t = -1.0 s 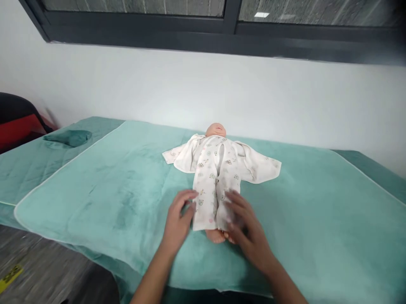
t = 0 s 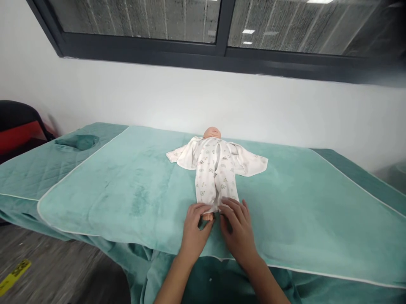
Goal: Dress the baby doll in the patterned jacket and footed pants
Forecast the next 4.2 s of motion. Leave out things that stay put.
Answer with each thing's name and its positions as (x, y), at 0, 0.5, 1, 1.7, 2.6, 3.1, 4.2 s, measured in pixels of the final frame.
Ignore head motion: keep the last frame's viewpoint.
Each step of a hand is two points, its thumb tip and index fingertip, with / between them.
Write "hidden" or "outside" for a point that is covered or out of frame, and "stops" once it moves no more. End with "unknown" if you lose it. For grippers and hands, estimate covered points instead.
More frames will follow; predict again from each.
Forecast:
left hand: (210, 218)/(211, 209) (206, 217)/(208, 208) (217, 222)/(223, 210) (235, 214)/(238, 206) (229, 221)/(239, 222) (223, 216)/(227, 213) (217, 219)/(221, 219)
right hand: (223, 218)/(217, 209) (217, 220)/(214, 219) (244, 217)/(245, 207) (244, 219)/(240, 212) (248, 225)/(246, 227) (251, 223)/(254, 237) (247, 222)/(252, 235)

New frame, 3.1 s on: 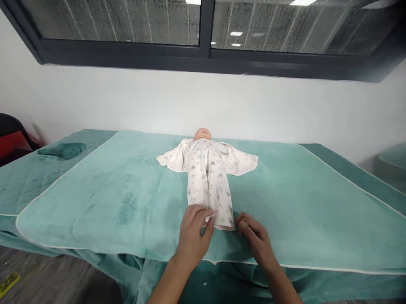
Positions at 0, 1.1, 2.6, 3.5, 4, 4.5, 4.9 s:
left hand: (212, 220)/(215, 216) (205, 223)/(209, 223) (200, 226)/(207, 225) (187, 176)/(190, 168) (185, 177)/(189, 171) (184, 177)/(188, 173) (184, 177)/(188, 174)
right hand: (240, 224)/(244, 238) (237, 223)/(242, 237) (236, 223)/(240, 237) (223, 167)/(220, 172) (189, 148)/(191, 146) unknown

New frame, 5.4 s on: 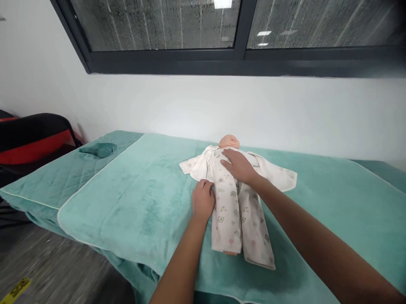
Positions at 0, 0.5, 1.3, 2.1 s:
white patterned baby pants: (239, 199) (238, 197) (237, 190) (236, 192)
left hand: (209, 190)/(215, 187) (218, 188)/(218, 184) (221, 184)/(223, 175) (214, 185)/(216, 184)
right hand: (223, 161)/(222, 153) (253, 192)/(246, 189) (241, 192)/(240, 187) (246, 195)/(242, 190)

